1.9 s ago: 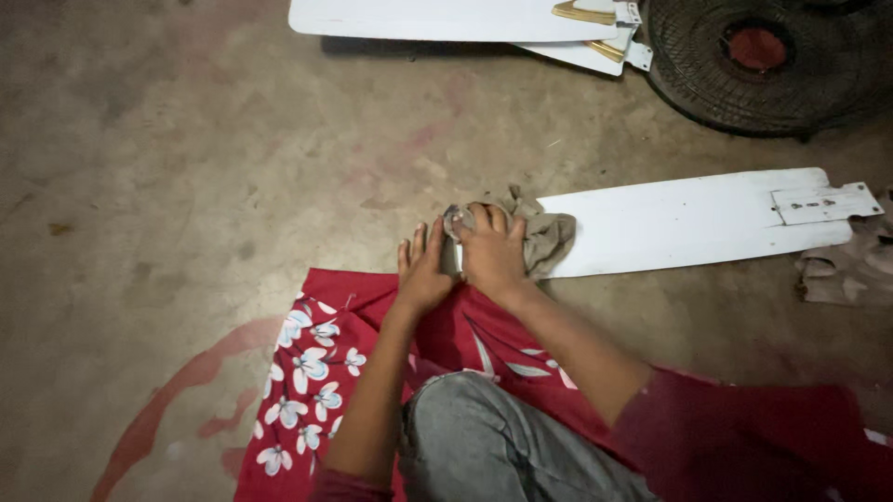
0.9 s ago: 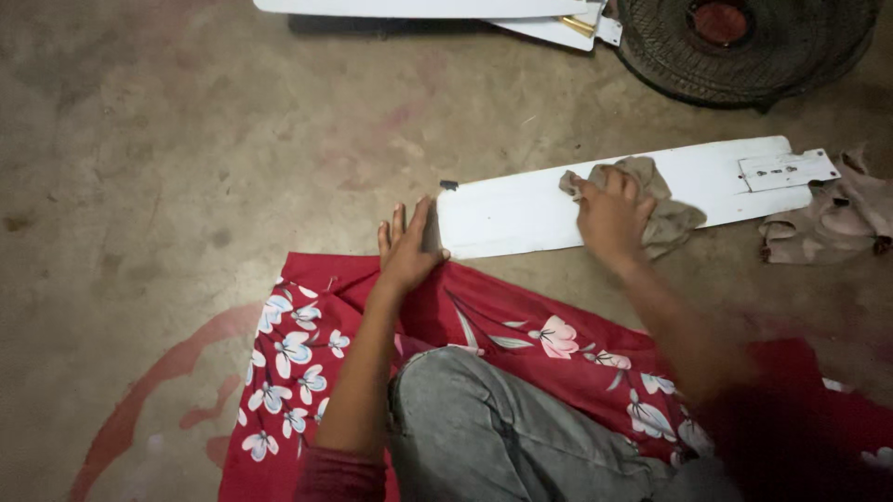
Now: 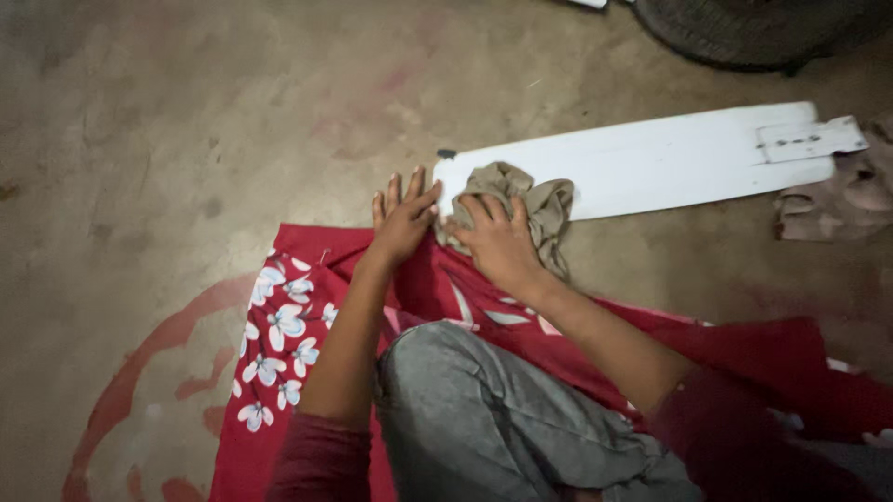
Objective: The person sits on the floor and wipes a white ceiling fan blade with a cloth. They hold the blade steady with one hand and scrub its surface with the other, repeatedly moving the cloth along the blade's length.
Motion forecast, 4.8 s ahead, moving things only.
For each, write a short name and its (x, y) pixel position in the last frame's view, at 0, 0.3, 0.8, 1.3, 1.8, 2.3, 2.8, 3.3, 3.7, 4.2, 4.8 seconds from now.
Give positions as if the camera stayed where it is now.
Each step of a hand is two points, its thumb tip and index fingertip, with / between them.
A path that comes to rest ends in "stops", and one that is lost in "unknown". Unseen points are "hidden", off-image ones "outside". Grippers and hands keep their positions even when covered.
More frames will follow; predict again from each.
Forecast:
white ceiling fan blade: (635, 170) (606, 176) (605, 179) (616, 166) (605, 170) (583, 177) (577, 188) (571, 193) stops
olive-grey wiping cloth: (513, 212) (529, 222) (566, 212) (521, 215) (687, 197) (770, 192) (767, 220) (776, 229) (751, 210) (745, 166) (712, 180)
left hand: (436, 212)/(441, 186) (423, 225)/(424, 197) (420, 224)/(424, 199) (430, 220)/(426, 189) (461, 205)/(448, 174) (564, 182)/(545, 145) (559, 199)/(540, 162) (551, 204)/(532, 167) (545, 203)/(526, 168) stops
right hand: (474, 245)/(448, 225) (488, 255)/(459, 241) (535, 241)/(503, 230) (465, 242)/(459, 216) (630, 188)/(634, 163) (714, 181)/(722, 151) (716, 206)/(723, 179) (723, 228)/(722, 192) (694, 191)/(692, 168) (678, 165)/(672, 155) (649, 161)/(641, 154)

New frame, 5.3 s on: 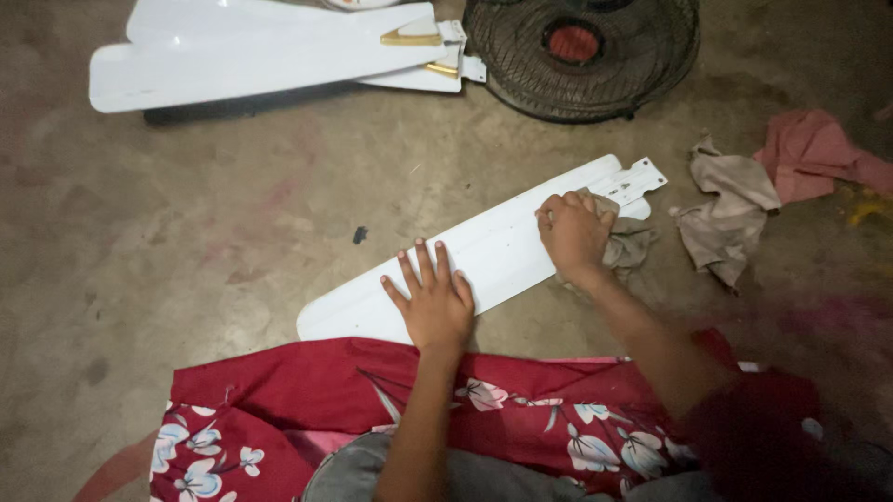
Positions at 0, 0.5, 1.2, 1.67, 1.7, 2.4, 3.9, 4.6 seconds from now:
olive-grey wiping cloth: (606, 231) (629, 228) (589, 250) (594, 219) (587, 227) (552, 233) (582, 229) (556, 266)
right hand: (540, 218)/(543, 215) (567, 210)/(570, 208) (530, 219)/(538, 217) (529, 196)/(528, 196) (525, 198)/(525, 198) (488, 218)/(490, 218) (513, 207)/(523, 208) (488, 260)/(486, 257)

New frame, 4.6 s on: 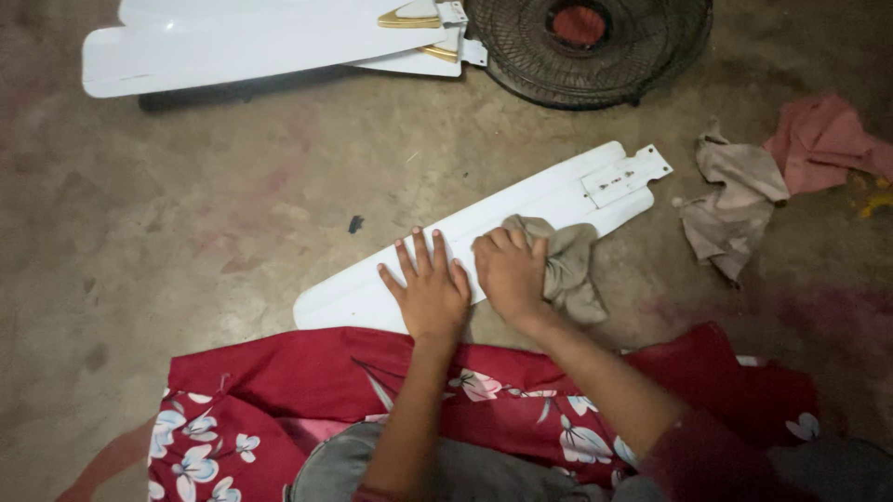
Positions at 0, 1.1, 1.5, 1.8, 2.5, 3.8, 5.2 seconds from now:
olive-grey wiping cloth: (553, 262) (546, 263) (597, 234) (594, 214) (631, 206) (648, 245) (668, 247)
right hand: (484, 256)/(481, 252) (477, 252)/(479, 252) (540, 194)/(550, 202) (528, 207)/(533, 207) (564, 193)/(571, 194) (588, 207)/(593, 205) (601, 216)/(601, 210)

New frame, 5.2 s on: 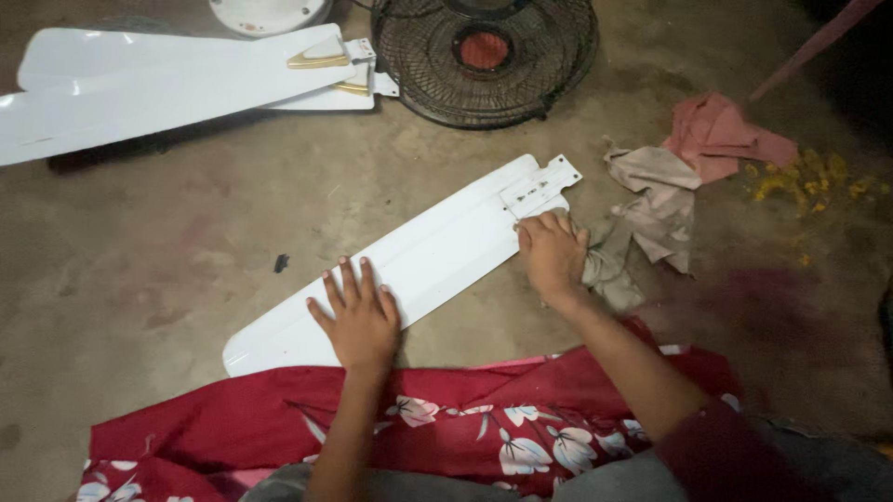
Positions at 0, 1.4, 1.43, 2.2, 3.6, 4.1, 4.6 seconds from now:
white ceiling fan blade: (402, 272) (407, 269) (407, 268) (407, 263) (417, 258) (479, 263) (490, 261)
olive-grey wiping cloth: (589, 251) (594, 204) (591, 207) (490, 236) (571, 267) (522, 259) (581, 233)
left hand: (382, 289)/(360, 258) (386, 292)/(363, 261) (386, 293)/(362, 261) (384, 287)/(360, 257) (423, 288)/(423, 253) (449, 244)/(453, 222) (338, 333)/(277, 322)
right hand: (524, 229)/(525, 223) (540, 171)/(546, 167) (532, 177)/(538, 170) (440, 264)/(425, 249) (539, 236)/(554, 218) (469, 277)/(480, 239) (531, 230)/(544, 203)

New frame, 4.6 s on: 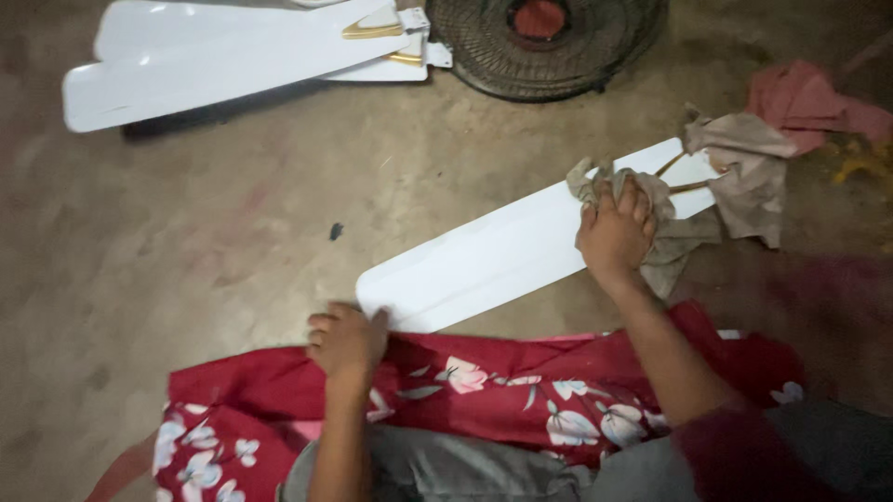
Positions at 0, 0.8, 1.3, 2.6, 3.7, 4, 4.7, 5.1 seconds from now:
white ceiling fan blade: (541, 241) (552, 250) (543, 247) (549, 250) (561, 262) (553, 257) (558, 243) (553, 243)
olive-grey wiping cloth: (642, 216) (558, 269) (657, 215) (617, 249) (458, 289) (602, 261) (592, 252) (543, 240)
left hand: (387, 304)/(330, 290) (422, 336)/(366, 292) (421, 336)/(361, 294) (422, 333)/(364, 290) (418, 359)/(374, 303) (421, 358)/(368, 295) (422, 349)/(367, 288) (421, 345)/(366, 282)
right hand: (587, 210)/(603, 183) (509, 260)/(509, 242) (603, 210)/(600, 187) (568, 245)/(571, 217) (424, 319)/(407, 294) (542, 247)/(549, 215) (529, 240)/(537, 215) (530, 258)/(521, 246)

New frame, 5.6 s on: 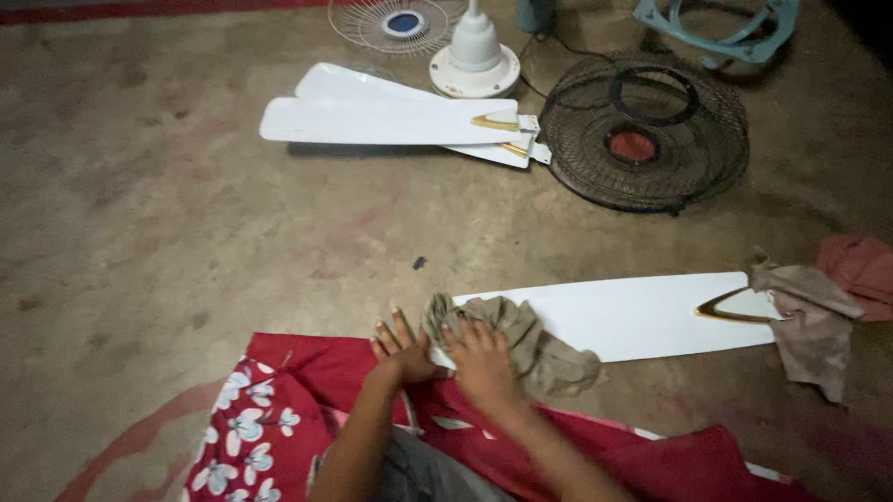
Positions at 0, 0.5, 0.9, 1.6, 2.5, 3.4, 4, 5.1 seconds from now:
white ceiling fan blade: (614, 319) (594, 320) (601, 325) (592, 323) (594, 324) (587, 324) (596, 320) (610, 316)
olive-grey wiping cloth: (508, 339) (495, 344) (638, 342) (630, 349) (581, 347) (652, 326) (612, 301) (521, 325)
right hand: (462, 356)/(451, 335) (451, 342)/(457, 323) (578, 316)/(606, 293) (576, 322)/(591, 307) (534, 338)/(530, 315) (608, 318)/(602, 309) (588, 307)/(579, 297) (480, 351)/(476, 331)

